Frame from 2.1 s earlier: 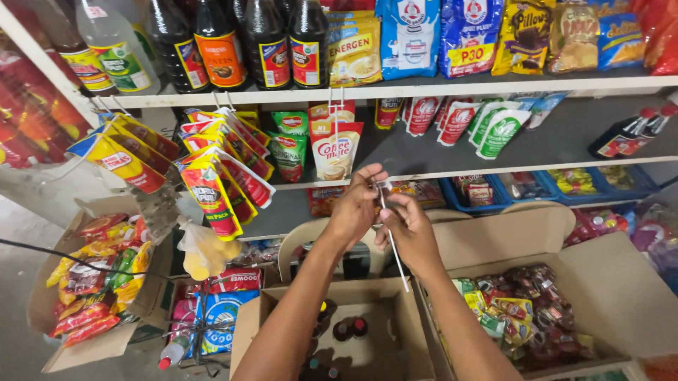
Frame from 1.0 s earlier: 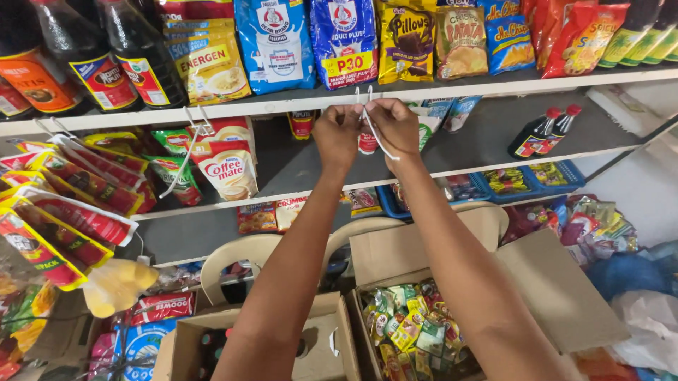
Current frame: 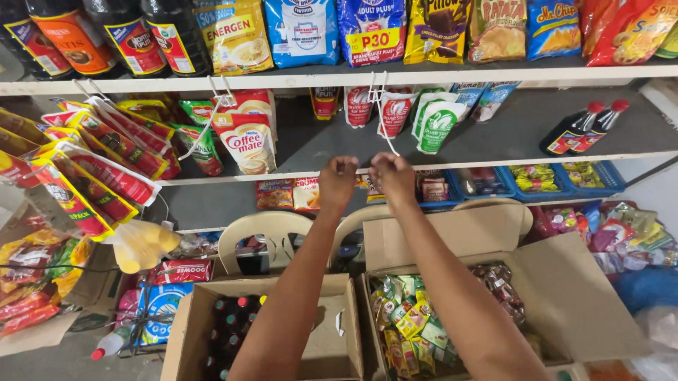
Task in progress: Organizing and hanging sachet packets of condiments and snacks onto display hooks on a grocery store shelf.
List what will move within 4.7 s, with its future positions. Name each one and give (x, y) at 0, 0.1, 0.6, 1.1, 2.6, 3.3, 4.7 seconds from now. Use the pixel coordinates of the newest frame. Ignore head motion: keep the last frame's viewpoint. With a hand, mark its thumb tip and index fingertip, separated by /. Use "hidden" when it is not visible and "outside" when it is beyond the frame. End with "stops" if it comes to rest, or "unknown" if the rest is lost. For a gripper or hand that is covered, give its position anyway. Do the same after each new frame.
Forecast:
red and yellow Datu Puti sachet: hidden hidden hidden hidden (414, 350) (416, 343) (361, 313)
left hand: (354, 161)/(352, 162) (352, 206)/(353, 207) (314, 346)/(312, 343) (291, 380)/(291, 371) (410, 340)/(416, 327) (411, 335)/(414, 329) (366, 307)/(366, 301)
right hand: (378, 158)/(375, 158) (371, 201)/(368, 199) (352, 342)/(351, 338) outside (416, 344)/(416, 337) (418, 346)/(420, 340) (375, 297)/(377, 294)

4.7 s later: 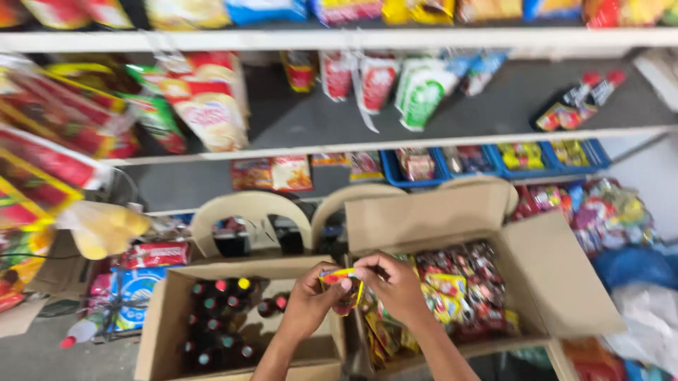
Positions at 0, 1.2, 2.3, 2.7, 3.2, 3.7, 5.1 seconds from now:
red and yellow Datu Puti sachet: (341, 290) (143, 195) (155, 183) (175, 146) (185, 117) (192, 130) (192, 130)
left hand: (347, 283)/(347, 277) (45, 156)/(52, 148) (74, 138)/(81, 136) (100, 102)/(103, 99) (112, 75)/(110, 68) (124, 154)/(88, 126) (411, 311)/(409, 304)
right hand: (358, 272)/(359, 268) (94, 162)/(99, 144) (115, 150)/(117, 138) (147, 110)/(148, 110) (162, 83)/(163, 84) (182, 129)/(186, 124) (428, 320)/(431, 319)

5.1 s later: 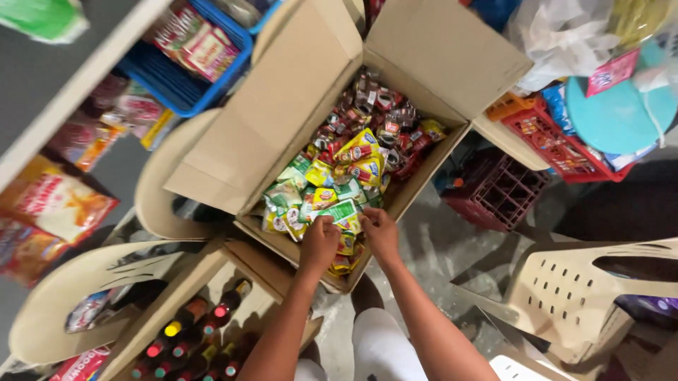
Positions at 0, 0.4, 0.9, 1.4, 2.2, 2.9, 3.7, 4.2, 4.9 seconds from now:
red and yellow Datu Puti sachet: hidden hidden (349, 230) (352, 228) (257, 310) outside outside outside outside
left hand: (337, 227)/(332, 219) (328, 221)/(323, 213) (344, 202)/(343, 203) (334, 220)/(335, 221) (235, 324)/(234, 309) outside unknown
right hand: (361, 217)/(364, 211) (357, 207)/(359, 202) (351, 240)/(354, 233) (360, 226)/(360, 218) (255, 307)/(249, 294) outside outside outside unknown

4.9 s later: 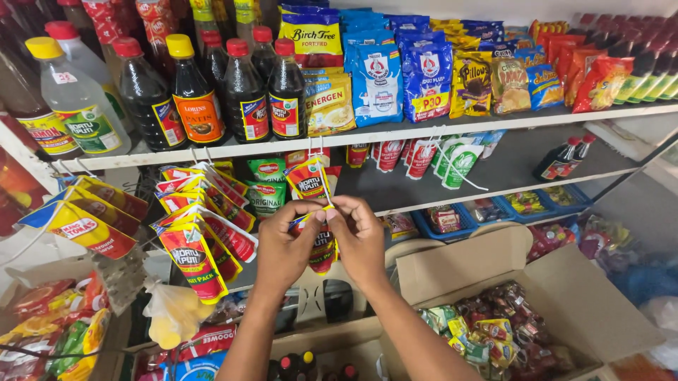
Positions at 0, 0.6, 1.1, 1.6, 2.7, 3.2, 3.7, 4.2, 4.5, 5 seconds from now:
red and yellow Datu Puti sachet: (320, 241) (323, 242) (321, 243) (322, 242) (320, 197) (327, 198) stops
left hand: (322, 214)/(321, 207) (322, 216)/(323, 212) (321, 211)/(321, 208) (323, 210)/(322, 209) (317, 170)/(311, 171) (313, 255)/(297, 244) (417, 334)/(411, 320) (488, 346)/(483, 336) (476, 345)/(475, 341) (459, 353)/(454, 344)
right hand: (330, 212)/(332, 201) (332, 216)/(332, 207) (331, 215)/(330, 210) (336, 217)/(333, 213) (332, 172)/(330, 173) (374, 239)/(373, 236) (446, 336)/(445, 333) (498, 351)/(498, 351) (493, 353)/(493, 351) (473, 361)/(481, 360)

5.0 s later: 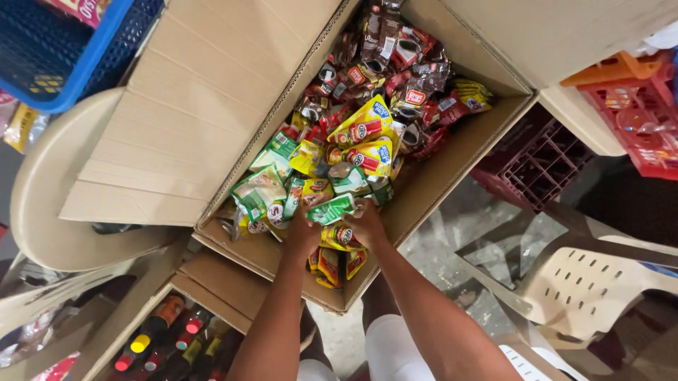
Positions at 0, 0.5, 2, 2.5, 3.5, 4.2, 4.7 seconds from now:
red and yellow Datu Puti sachet: hidden (305, 229) outside hidden hidden hidden hidden
green and white sachet: (331, 210) (335, 189) (369, 177) stops
left hand: (318, 224)/(311, 208) (313, 231)/(299, 234) outside unknown
right hand: (344, 214)/(356, 201) (355, 199)/(353, 196) outside unknown

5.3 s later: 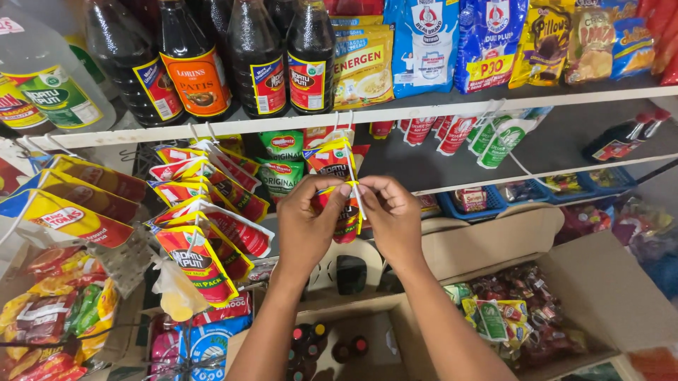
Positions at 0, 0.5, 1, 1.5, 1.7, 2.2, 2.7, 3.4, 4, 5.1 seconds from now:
red and yellow Datu Puti sachet: (344, 212) (344, 185) (333, 184) stops
red and yellow Datu Puti sachet: hidden hidden hidden hidden hidden hidden (483, 352) (476, 352) (500, 327) (534, 309)
left hand: (345, 190)/(342, 184) (339, 159)/(331, 146) (323, 194)/(302, 170) (425, 306)/(422, 283) (471, 330)/(472, 322) (513, 348)/(508, 338) (477, 350)/(476, 343) (468, 343)/(460, 342) (506, 318)/(499, 315) (549, 303)/(539, 287)
right hand: (361, 190)/(358, 186) (356, 157)/(353, 154) (367, 175)/(370, 168) (442, 288)/(442, 281) (482, 318)/(483, 312) (517, 346)/(519, 344) (482, 358)/(483, 352) (481, 354)/(483, 348) (511, 338)/(507, 334) (535, 293)/(528, 289)

